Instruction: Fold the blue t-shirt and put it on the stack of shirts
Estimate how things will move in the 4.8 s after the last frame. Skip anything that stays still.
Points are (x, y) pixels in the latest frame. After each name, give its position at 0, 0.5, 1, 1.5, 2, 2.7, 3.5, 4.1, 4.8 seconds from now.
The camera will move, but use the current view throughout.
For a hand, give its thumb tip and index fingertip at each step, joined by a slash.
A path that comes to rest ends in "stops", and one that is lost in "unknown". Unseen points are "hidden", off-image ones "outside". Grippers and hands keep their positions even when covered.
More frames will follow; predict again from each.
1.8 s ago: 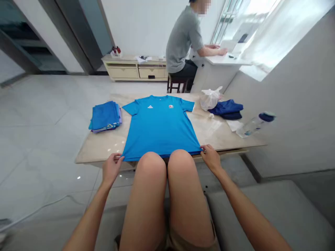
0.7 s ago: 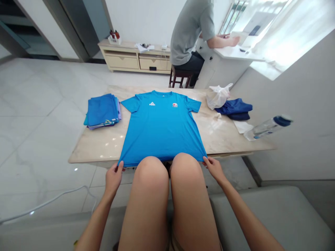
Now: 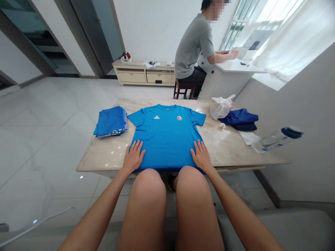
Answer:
bright blue t-shirt with white logos: (167, 137) (168, 138) (167, 141) (168, 143) (169, 146) (168, 148) (169, 150) (170, 151) (170, 153)
left hand: (144, 150)/(143, 142) (143, 152)/(142, 143) (143, 155)/(142, 145) (151, 145)/(151, 137) (151, 156)/(149, 147) (152, 148)/(151, 139) (152, 157)/(151, 147) (148, 147)/(148, 139) (148, 153)/(147, 145)
right hand: (191, 149)/(194, 141) (192, 151)/(195, 143) (194, 153)/(196, 145) (190, 146)/(192, 137) (192, 154)/(194, 145) (186, 147)/(187, 138) (186, 155)/(190, 146) (188, 146)/(190, 137) (189, 151)/(192, 143)

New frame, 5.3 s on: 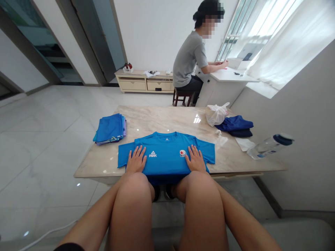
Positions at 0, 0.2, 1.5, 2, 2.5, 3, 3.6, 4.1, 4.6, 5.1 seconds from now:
bright blue t-shirt with white logos: (167, 160) (167, 160) (170, 160) (171, 159) (171, 161) (172, 160) (173, 160) (172, 156) stops
left hand: (145, 155)/(146, 147) (145, 155)/(146, 147) (133, 149)/(131, 142) (138, 146)/(136, 139) (133, 147)/(132, 140) (133, 149)/(130, 141) (157, 147)/(156, 140) (159, 135)/(157, 128) (155, 153)/(155, 144) (154, 158)/(153, 148)
right hand: (186, 155)/(188, 146) (186, 154)/(188, 146) (208, 149)/(210, 143) (207, 145)/(209, 140) (210, 148)/(211, 141) (213, 147)/(215, 141) (190, 146)/(191, 139) (184, 136)/(187, 130) (183, 153)/(184, 143) (186, 157)/(187, 148)

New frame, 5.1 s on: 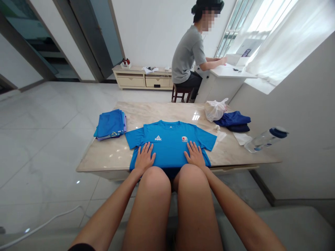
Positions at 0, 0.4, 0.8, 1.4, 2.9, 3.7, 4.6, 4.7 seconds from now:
left hand: (154, 154)/(153, 145) (154, 153)/(153, 145) (153, 153)/(153, 144) (153, 153)/(153, 144) (134, 142)/(135, 136) (130, 142)/(125, 144) (152, 139)/(154, 135) (154, 138)/(154, 134)
right hand: (185, 152)/(187, 144) (185, 152)/(187, 144) (185, 152)/(186, 144) (185, 152)/(186, 144) (192, 121)/(191, 122) (202, 141)/(201, 136) (205, 145)/(204, 143) (205, 145)/(204, 143)

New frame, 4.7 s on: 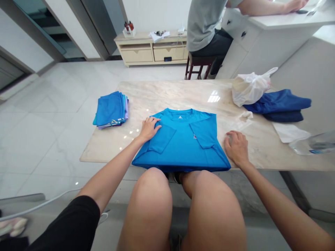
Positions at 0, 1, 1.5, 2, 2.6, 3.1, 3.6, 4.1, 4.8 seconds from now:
bright blue t-shirt with white logos: (181, 144) (180, 142) (178, 141) (176, 147) (175, 148) (176, 148) (175, 142) (175, 142) (175, 131)
left hand: (160, 126)/(161, 122) (166, 133)/(167, 123) (164, 130)/(164, 121) (157, 146)/(159, 136) (155, 147)/(158, 136) (159, 143)/(161, 132) (160, 126)/(161, 118) (152, 118)/(149, 111) (149, 90)/(146, 90)
right hand: (226, 138)/(225, 134) (226, 137)/(223, 132) (193, 134)/(193, 125) (198, 144)/(194, 135) (196, 148)/(193, 136) (196, 147)/(194, 135) (192, 128)/(190, 119) (198, 121)/(198, 111) (204, 84)/(205, 85)

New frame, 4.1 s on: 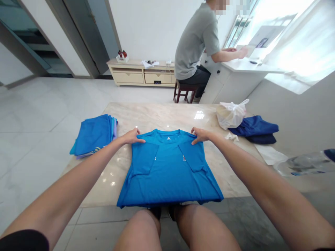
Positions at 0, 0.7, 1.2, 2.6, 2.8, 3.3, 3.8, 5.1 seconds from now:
bright blue t-shirt with white logos: (169, 167) (169, 155) (170, 167) (171, 151) (169, 150) (169, 155) (168, 157) (171, 156)
left hand: (145, 141)/(141, 133) (142, 113)/(139, 113) (127, 180)/(134, 177) (150, 154)/(150, 145) (142, 164)/(142, 160) (135, 173)/(136, 173) (152, 166)/(152, 155) outside
right hand: (192, 143)/(190, 133) (195, 109)/(195, 110) (219, 170)/(212, 169) (193, 153)/(191, 145) (200, 164)/(198, 162) (208, 165)/(206, 165) (193, 164)/(188, 154) outside

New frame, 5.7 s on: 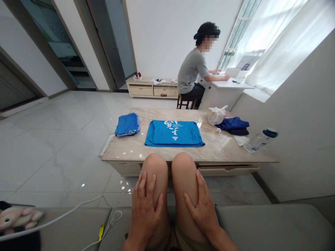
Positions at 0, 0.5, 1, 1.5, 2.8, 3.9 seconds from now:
left hand: (157, 192)/(154, 174) (165, 191)/(163, 173) (168, 193)/(168, 175) (163, 192)/(160, 174) (163, 192)/(161, 175) (144, 144)/(142, 144)
right hand: (187, 192)/(198, 173) (199, 191)/(210, 173) (198, 191)/(209, 173) (198, 191)/(209, 173) (199, 190)/(210, 173) (207, 144)/(205, 144)

